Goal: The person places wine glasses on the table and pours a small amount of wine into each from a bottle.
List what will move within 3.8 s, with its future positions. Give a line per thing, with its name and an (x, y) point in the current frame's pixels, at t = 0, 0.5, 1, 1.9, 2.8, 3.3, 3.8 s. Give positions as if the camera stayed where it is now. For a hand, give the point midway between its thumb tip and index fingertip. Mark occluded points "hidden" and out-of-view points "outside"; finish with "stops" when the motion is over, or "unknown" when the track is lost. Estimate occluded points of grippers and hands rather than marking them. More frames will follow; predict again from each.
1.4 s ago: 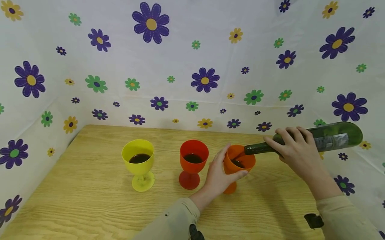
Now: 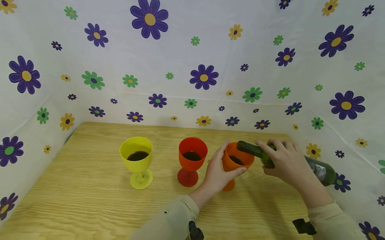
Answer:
green glass wine bottle: (295, 165) (286, 166) (274, 169) (289, 154) (297, 153) stops
right hand: (258, 155) (255, 155) (256, 152) (288, 134) (299, 134) (301, 135) (299, 141)

